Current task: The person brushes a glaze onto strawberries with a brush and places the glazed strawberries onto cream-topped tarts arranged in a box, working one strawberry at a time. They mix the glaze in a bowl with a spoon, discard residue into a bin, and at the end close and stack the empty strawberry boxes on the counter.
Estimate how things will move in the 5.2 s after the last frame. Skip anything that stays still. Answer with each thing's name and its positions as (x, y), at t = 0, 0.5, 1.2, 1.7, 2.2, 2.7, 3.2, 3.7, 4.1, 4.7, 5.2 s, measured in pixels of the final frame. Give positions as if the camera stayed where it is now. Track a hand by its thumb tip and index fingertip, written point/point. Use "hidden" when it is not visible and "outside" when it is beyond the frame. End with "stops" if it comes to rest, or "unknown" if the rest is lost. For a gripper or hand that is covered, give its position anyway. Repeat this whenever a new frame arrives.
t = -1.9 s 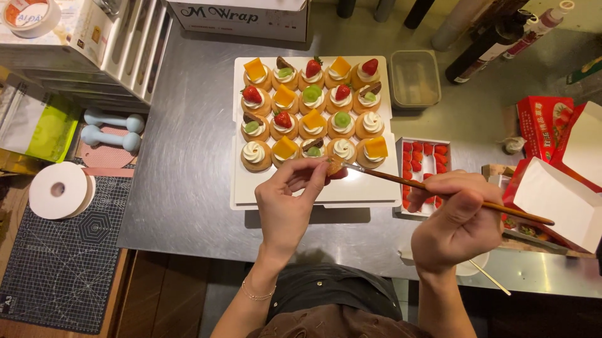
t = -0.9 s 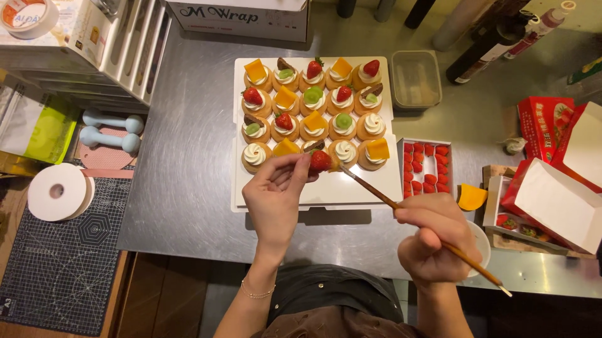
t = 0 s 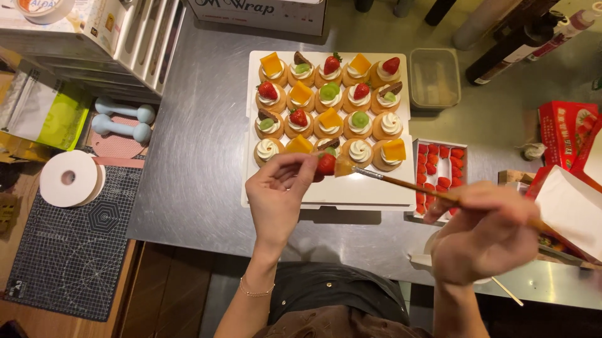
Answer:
long wooden glaze brush: (451, 201) (423, 173) (477, 193) (534, 230) (461, 262) (478, 268) outside (526, 206) (443, 182) (420, 167) (485, 212)
red strawberry: (325, 164) (316, 168) (262, 148) (269, 151) stops
red strawberry: hidden hidden hidden hidden hidden hidden (458, 186) (490, 241) (419, 225) (407, 226) (373, 175)
left hand: (309, 161)/(309, 155) (300, 165)/(301, 158) (253, 141)/(251, 140) (253, 140)/(247, 135) (455, 247)/(450, 239) (430, 189)/(433, 176) (459, 192)/(455, 179) (485, 257)/(477, 224) (428, 238)/(419, 213) (392, 230)/(398, 216) (361, 175)/(361, 169)
right hand: (497, 220)/(460, 199) (473, 171)/(435, 178) (534, 212)/(495, 214) (590, 269)/(553, 259) (467, 263)/(467, 261) (480, 268)/(480, 266) outside outside/(566, 217) (497, 191)/(463, 187) (441, 171)/(429, 174) (541, 226)/(496, 217)

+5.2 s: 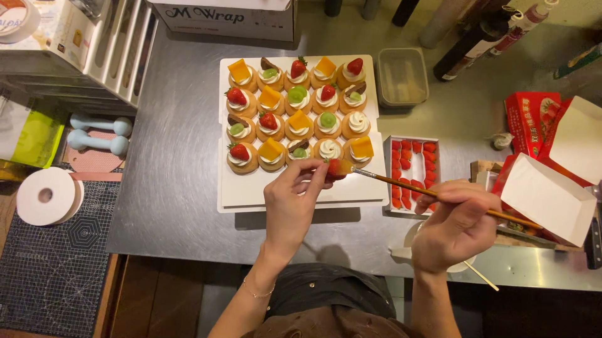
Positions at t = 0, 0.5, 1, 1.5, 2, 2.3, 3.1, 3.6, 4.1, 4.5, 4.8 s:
long wooden glaze brush: (437, 195) (408, 222) (383, 218) (409, 208) (436, 197) (435, 187) (461, 258) (466, 256) (468, 218) (445, 225) (450, 239)
red strawberry: (336, 168) (327, 163) (324, 160) (327, 158) (332, 160) (335, 161) (346, 170) (348, 174) (360, 178) (356, 172) (352, 169)
left hand: (323, 169)/(324, 163) (318, 165)/(317, 158) (315, 160)/(314, 155) (317, 159)/(315, 154) (321, 160)/(319, 154) (324, 160)/(323, 152) (335, 167)/(335, 160) (337, 171)/(337, 164) (350, 177)/(349, 170) (347, 171)/(346, 165) (343, 168)/(341, 161)
right hand: (485, 203)/(449, 199) (428, 239)/(418, 217) (403, 245)/(398, 221) (428, 227)/(415, 208) (463, 215)/(438, 200) (477, 195)/(443, 194) (466, 260)/(457, 260) (475, 258)/(466, 260) (500, 243)/(469, 226) (469, 249)/(448, 227) (453, 258)/(439, 232)

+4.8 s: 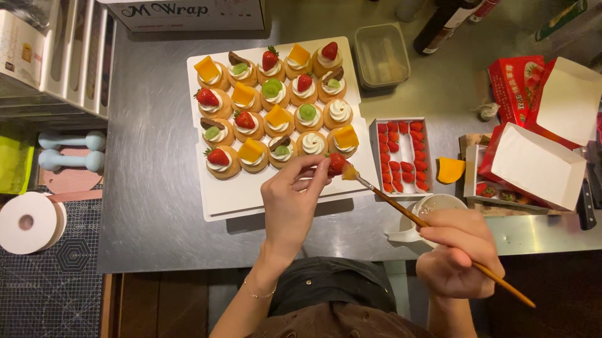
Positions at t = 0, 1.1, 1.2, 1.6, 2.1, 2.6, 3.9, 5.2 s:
long wooden glaze brush: (438, 238) (477, 199) (489, 200) (514, 224) (509, 256) (467, 241) (485, 243) (485, 243)
red strawberry: (337, 164) (318, 143) (310, 133) (308, 140) stops
red and white cardboard box lid: (534, 166) (534, 166) (534, 166) (534, 166) (534, 166) (537, 164) (464, 94) (464, 94)
left hand: (327, 164)/(325, 157) (308, 143)/(307, 135) (304, 131)/(301, 123) (302, 134)/(310, 128) (312, 125)/(314, 116) (496, 165)/(479, 155) (454, 187)/(452, 174) (464, 203)/(461, 190)
right hand: (445, 250)/(430, 223) (534, 204)/(485, 208) (556, 215)/(505, 216) (576, 253)/(539, 249) (545, 263)/(513, 260) (492, 243)/(497, 242) (515, 173)/(529, 163) (483, 162)/(505, 152)

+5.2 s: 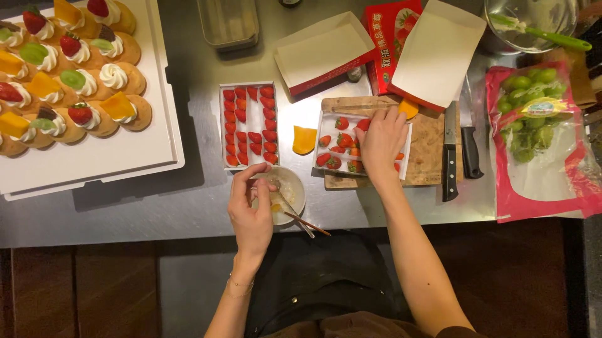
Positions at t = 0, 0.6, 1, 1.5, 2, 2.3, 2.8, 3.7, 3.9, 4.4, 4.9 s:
long wooden glaze brush: (300, 220) (300, 220) (300, 220) (300, 220) (300, 220) (300, 220) (300, 220) (284, 213) (293, 212) (337, 209) (300, 213)
red strawberry with green cap: hidden (374, 172) (357, 184) (327, 204) (297, 212) (284, 231) (179, 200) (114, 189) (100, 184) (53, 77) (130, 165)
left hand: (263, 180)/(264, 167) (372, 192)/(368, 163) (347, 203)/(341, 175) (312, 213)/(312, 193) (284, 219)/(285, 205) (263, 229)/(270, 221) (156, 208)/(169, 201) (87, 189)/(97, 181) (72, 180)/(84, 172) (25, 67)/(38, 66) (102, 149)/(120, 145)
right hand: (358, 131)/(376, 119) (399, 169)/(381, 154) (360, 199)/(378, 176) (328, 221)/(337, 201) (299, 231)/(303, 214) (302, 250)/(304, 229) (315, 248)/(323, 225) (291, 211)/(293, 210) (297, 212)/(298, 211) (357, 223)/(342, 219) (323, 265)/(313, 246)

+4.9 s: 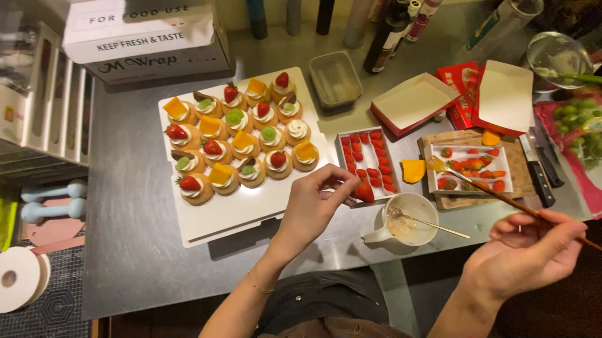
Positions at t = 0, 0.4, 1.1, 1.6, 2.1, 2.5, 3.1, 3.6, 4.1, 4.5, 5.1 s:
long wooden glaze brush: (517, 206) (466, 197) (488, 178) (557, 241) (560, 200) (551, 190) (551, 198) (549, 203) (567, 223) (553, 209) (512, 177)
red strawberry with green cap: (363, 191) (356, 174) (377, 194) (379, 174) (380, 161) stops
small red strawberry: hidden hidden (380, 141) (380, 141) (380, 141) (381, 141) (382, 141) (408, 164) (381, 141) stops
left hand: (350, 178)/(350, 177) (347, 171)/(344, 171) (365, 190)/(368, 188) (375, 164)/(375, 160) (365, 154)/(366, 142) (375, 147)/(364, 143) (377, 142)/(369, 138) (407, 175)/(397, 167) (381, 172)/(372, 165) (383, 177)/(378, 166) (419, 178)/(419, 163)
right hand: (575, 233)/(534, 231) (519, 208)/(486, 205) (540, 199)/(514, 199) outside/(569, 256) outside/(574, 211) (594, 194)/(563, 198) (596, 203)/(564, 206) (596, 216)/(564, 217) outside/(585, 234) (601, 220)/(568, 220) (563, 181)/(532, 185)

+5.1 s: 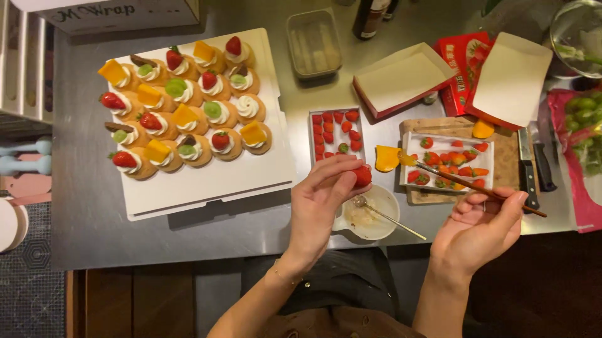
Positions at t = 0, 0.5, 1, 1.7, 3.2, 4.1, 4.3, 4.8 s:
long wooden glaze brush: (473, 186) (340, 148) (297, 152) (286, 160) (335, 220) (278, 239) (298, 252) (331, 194)
large red strawberry: (361, 176) (295, 201) (273, 202) (268, 201) (241, 175) (238, 157) (236, 157) (237, 165)
left hand: (351, 180)/(357, 162) (306, 221)/(287, 177) (266, 226)/(260, 187) (258, 215)/(254, 187) (228, 174)/(233, 163) (221, 156)/(225, 147) (219, 157)/(223, 147) (220, 165)/(223, 154)
right hand: (527, 198)/(494, 197) (381, 149)/(364, 154) (334, 152)/(315, 156) (336, 159)/(311, 160) (363, 242)/(354, 225) (280, 264)/(297, 236) (298, 278)/(312, 246) (361, 216)/(351, 203)

